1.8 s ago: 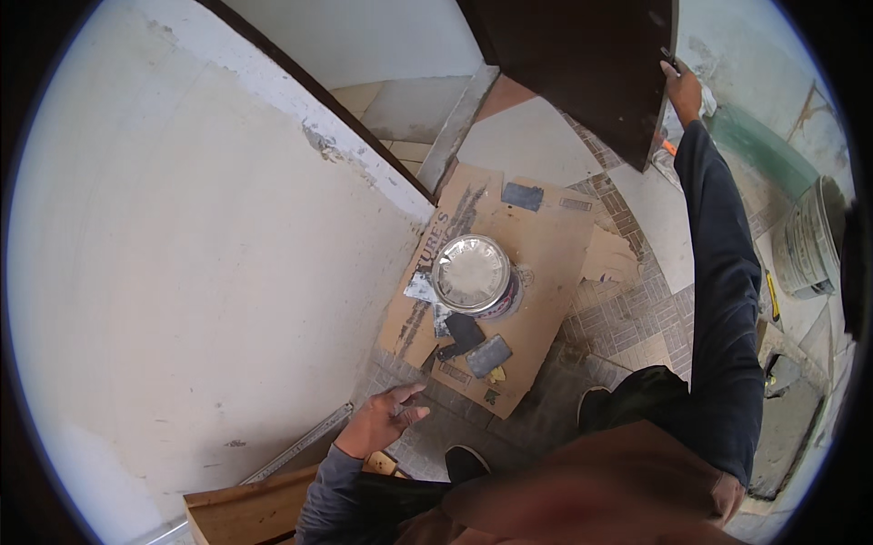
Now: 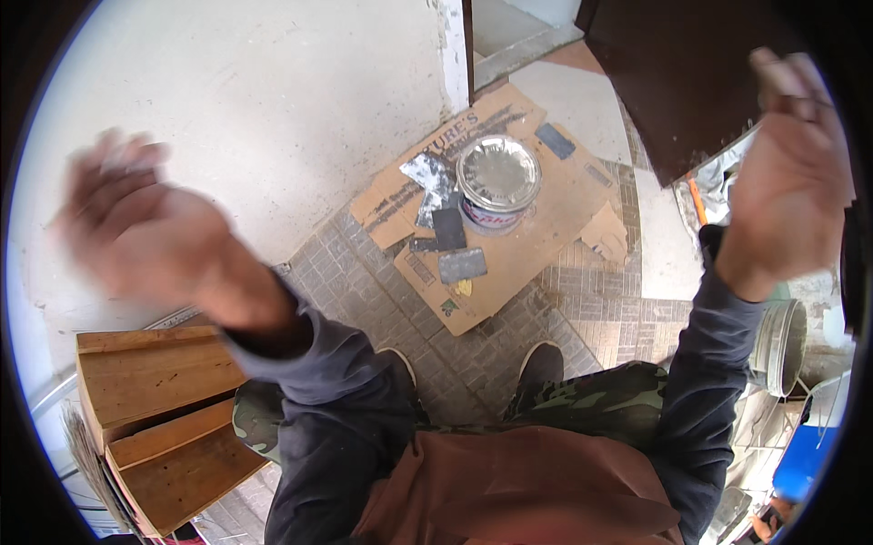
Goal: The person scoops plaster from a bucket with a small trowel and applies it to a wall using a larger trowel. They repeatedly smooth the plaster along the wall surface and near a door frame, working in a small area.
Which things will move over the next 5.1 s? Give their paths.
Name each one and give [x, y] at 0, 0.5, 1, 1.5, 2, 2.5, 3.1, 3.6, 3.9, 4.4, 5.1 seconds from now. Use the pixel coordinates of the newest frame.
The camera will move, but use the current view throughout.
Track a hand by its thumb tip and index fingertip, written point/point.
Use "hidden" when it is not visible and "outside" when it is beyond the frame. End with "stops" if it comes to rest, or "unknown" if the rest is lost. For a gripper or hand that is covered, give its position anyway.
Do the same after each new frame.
plaster-stained steel scraper plate: [427, 173] [428, 170] [430, 169] [439, 165] [494, 180] [564, 186] [448, 148] [437, 147] [401, 161] [342, 189] [390, 244]
plaster-stained steel scraper plate: hidden hidden hidden [448, 184] [578, 216] [587, 261] [517, 231] [503, 220] [488, 271] [498, 309] [549, 263]
round metal can lid: [498, 172] [498, 172] [498, 172] [498, 172] [498, 172] [498, 172] [493, 170] [490, 160] [441, 195] [403, 233] [439, 249]
left hand: [181, 154]/[188, 133] [434, 174]/[418, 188] [427, 175]/[424, 184] [424, 172]/[422, 173] [462, 163]/[459, 167] [480, 156]/[499, 166] [416, 154]/[434, 154] [407, 157]/[425, 152] [367, 187]/[384, 175] [332, 192]/[357, 197] [388, 252]/[397, 259]
right hand: [737, 104]/[725, 45] [529, 317]/[524, 296] [530, 299]/[523, 275] [538, 225]/[526, 208] [599, 213]/[587, 203] [595, 217]/[577, 219] [525, 192]/[538, 172] [518, 178]/[525, 163] [487, 219]/[490, 197] [485, 276]/[478, 278] [524, 226]/[513, 230]

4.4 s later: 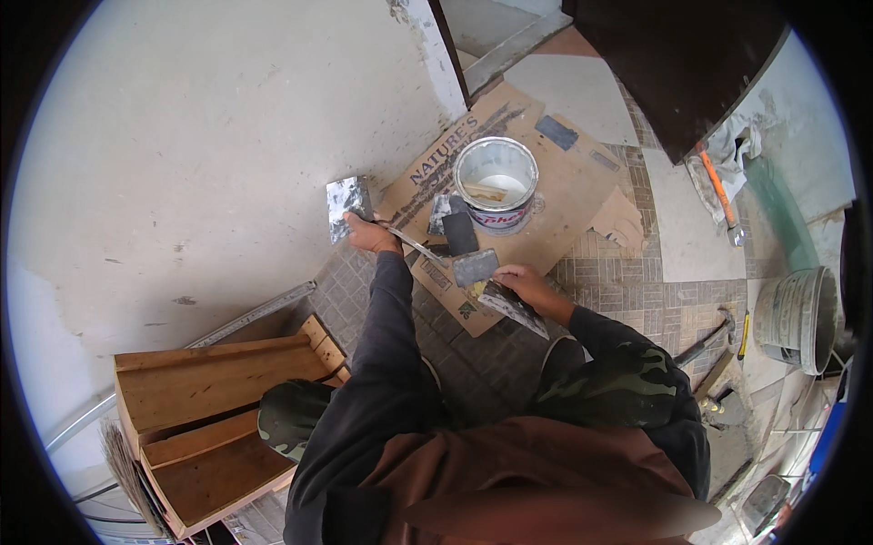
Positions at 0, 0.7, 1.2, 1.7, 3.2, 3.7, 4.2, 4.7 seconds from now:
plaster-stained steel scraper plate: [349, 207] [408, 254] [407, 237] [443, 169] [406, 151] [409, 233] [416, 235] [384, 231]
plaster-stained steel scraper plate: [514, 308] [557, 256] [531, 291] [565, 325] [546, 208] [502, 193] [544, 212] [575, 253]
round metal can lid: [412, 243] [454, 254] [451, 241] stops
dark stained square scraper plate: [445, 213] [445, 213] [445, 213] [449, 180] [423, 232] stops
small plaster-covered scraper blade: hidden hidden hidden hidden [405, 182] [388, 262] [389, 266] [364, 254]
left hand: [343, 210]/[368, 213] [406, 262]/[416, 268] [411, 240]/[417, 246] [440, 176]/[434, 173] [410, 174]/[407, 162] [413, 249]/[413, 243] [416, 251]/[415, 246] [392, 242]/[387, 236]
right hand: [498, 276]/[492, 278] [528, 222]/[518, 227] [514, 257]/[512, 261] [546, 286]/[542, 291] [516, 177]/[512, 177] [482, 186]/[483, 189] [539, 177]/[542, 183] [576, 245]/[572, 251]

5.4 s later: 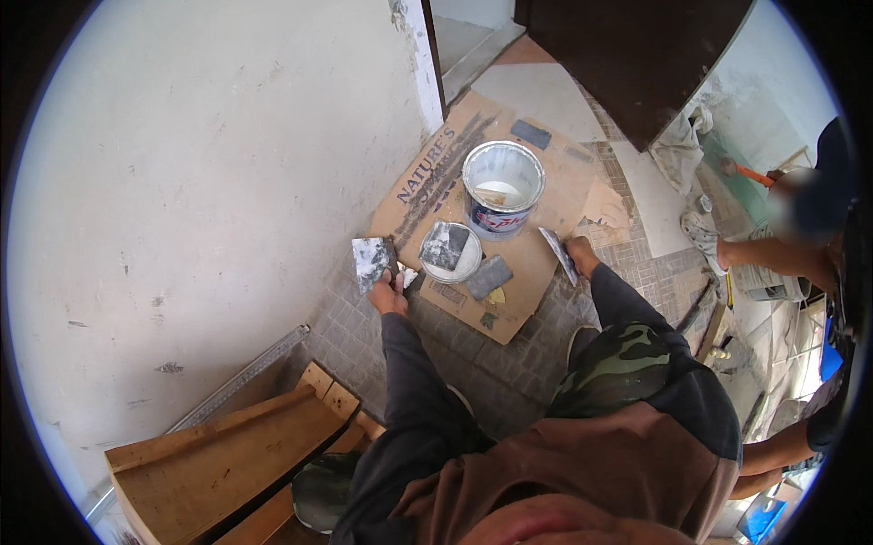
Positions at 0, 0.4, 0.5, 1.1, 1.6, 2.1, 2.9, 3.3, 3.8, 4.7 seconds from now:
plaster-stained steel scraper plate: [375, 263] [374, 247] [366, 250] [365, 245] [418, 257] [418, 205] [418, 249] [398, 224] [383, 223] [415, 190]
plaster-stained steel scraper plate: [558, 255] [483, 290] [472, 286] [545, 295] [551, 319] [589, 266] [530, 202] [518, 195] [531, 196] [575, 159]
round metal can lid: [452, 253] [452, 253] [452, 253] [452, 253] [453, 245] [425, 190] stops
dark stained square scraper plate: [443, 245] [443, 245] [445, 244] [517, 268] stops
small plaster-covered scraper blade: [406, 275] [405, 272] [397, 275] [390, 284] [452, 259] stops
wooden stirring stick: [491, 196] [491, 196] [491, 196] [491, 196] [491, 196] [491, 196] hidden hidden [505, 169] [522, 160]
left hand: [384, 275]/[376, 270] [376, 266]/[373, 261] [367, 268]/[364, 261] [364, 273]/[363, 265] [418, 273]/[413, 269] [417, 224]/[416, 222] [413, 259]/[414, 254] [394, 240]/[386, 232] [360, 225]/[364, 214] [400, 186]/[397, 176]
right hand: [565, 242]/[562, 248] [464, 276]/[468, 284] [451, 267]/[457, 277] [532, 290]/[531, 296] [529, 303]/[528, 309] [557, 238]/[554, 243] [506, 172]/[510, 167] [500, 173]/[508, 170] [509, 176]/[512, 165] [544, 123]/[548, 129]

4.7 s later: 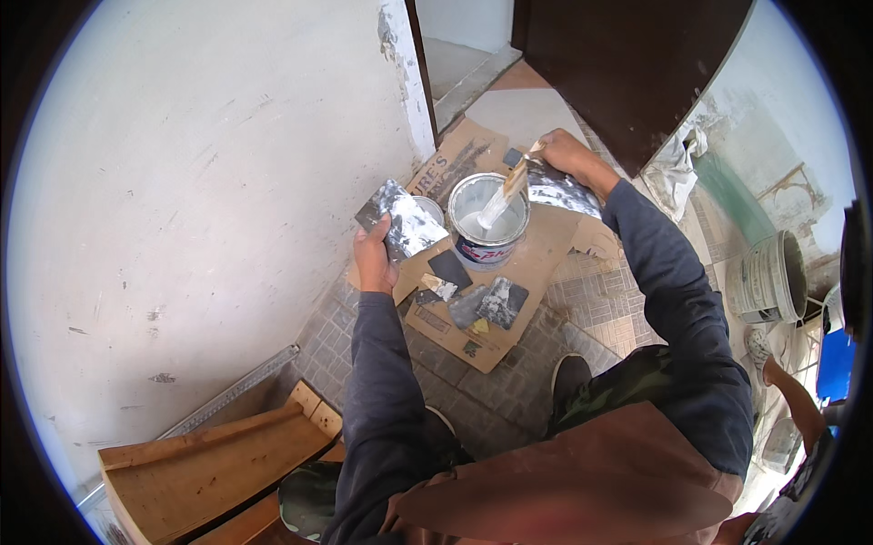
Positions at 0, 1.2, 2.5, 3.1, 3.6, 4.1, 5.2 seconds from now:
plaster-stained steel scraper plate: [401, 221] [449, 207] [414, 197] [339, 121] hidden hidden hidden
plaster-stained steel scraper plate: [561, 189] [539, 254] [501, 225] [607, 190] [802, 220] hidden hidden
wooden stirring stick: [507, 191] [518, 217] [518, 217] hidden hidden hidden hidden
left hand: [387, 216]/[384, 206] [433, 196]/[439, 193] [400, 189]/[410, 182] [328, 98]/[341, 108] unknown
right hand: [530, 154]/[534, 159] [545, 203]/[535, 221] [522, 251]/[514, 222] [624, 199]/[612, 203] [814, 213]/[794, 252] unknown

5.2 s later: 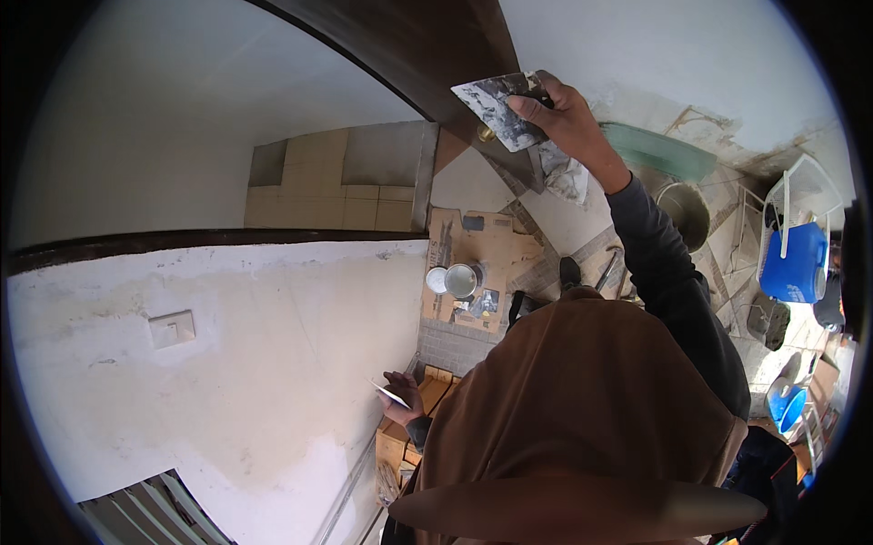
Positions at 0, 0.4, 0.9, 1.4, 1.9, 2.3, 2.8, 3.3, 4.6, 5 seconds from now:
dark brown wooden door: [423, 54] [441, 95] [452, 107] [466, 113] [469, 107] [465, 95] outside stops
plaster-stained steel scraper plate: [390, 394] [392, 385] [383, 373] [391, 379] [396, 383] [408, 376] [405, 383] [355, 353] [277, 355] [282, 360]
plaster-stained steel scraper plate: [502, 109] [478, 66] [533, 31] [557, 24] [560, 9] outside [481, 148] [392, 185] [236, 278] [250, 301]
left hand: [376, 392]/[386, 390] [378, 385]/[380, 372] [371, 373]/[375, 360] [378, 379]/[385, 364] [383, 384]/[390, 370] [392, 376]/[398, 364] [391, 390]/[393, 377] [356, 369]/[355, 356] [280, 371]/[271, 366] [285, 378]/[276, 369]
right hand: [510, 102]/[511, 92] [478, 56]/[486, 47] outside outside outside outside [488, 134]/[484, 133] [385, 181]/[379, 179] [232, 270]/[226, 277] [260, 282]/[256, 312]

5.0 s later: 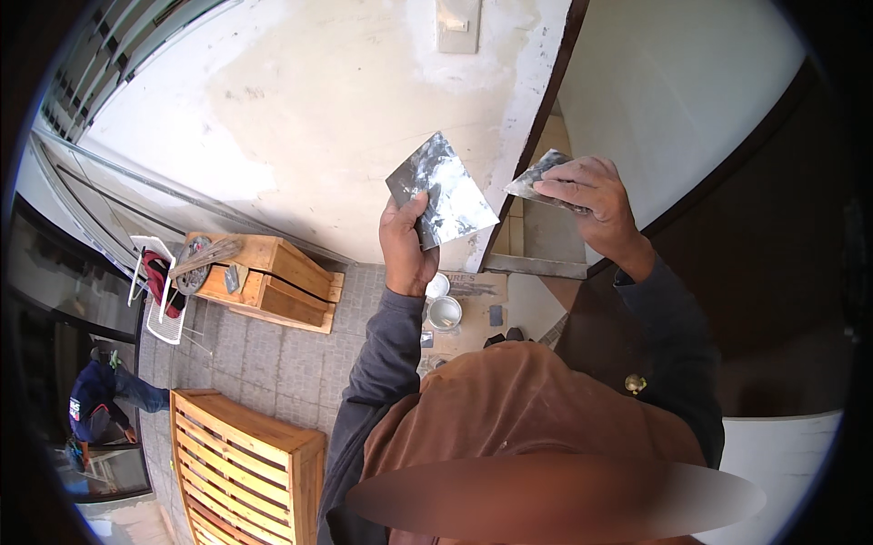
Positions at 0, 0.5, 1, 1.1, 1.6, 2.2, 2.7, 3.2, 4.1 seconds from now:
plaster-stained steel scraper plate: [442, 191] [459, 197] [448, 184] [445, 198] [409, 274] [409, 279] [407, 282] [409, 279] [417, 277]
plaster-stained steel scraper plate: [546, 181] [531, 181] [582, 112] [607, 76] [619, 22] [595, 28] [598, 38] [598, 29] [591, 32]
left hand: [421, 194]/[425, 176] [441, 187]/[447, 178] [431, 188]/[446, 183] [428, 204]/[443, 196] [396, 281]/[405, 269] [398, 289]/[402, 279] [394, 291]/[397, 282] [395, 289]/[399, 278] [403, 284]/[406, 273]
right hand: [563, 197]/[537, 191] [546, 190]/[529, 200] [596, 110]/[579, 89] [625, 78]/[610, 54] [617, 50]/[603, 45] [599, 58]/[584, 51] [599, 66]/[584, 58] [599, 59]/[585, 52] [595, 65]/[580, 58]

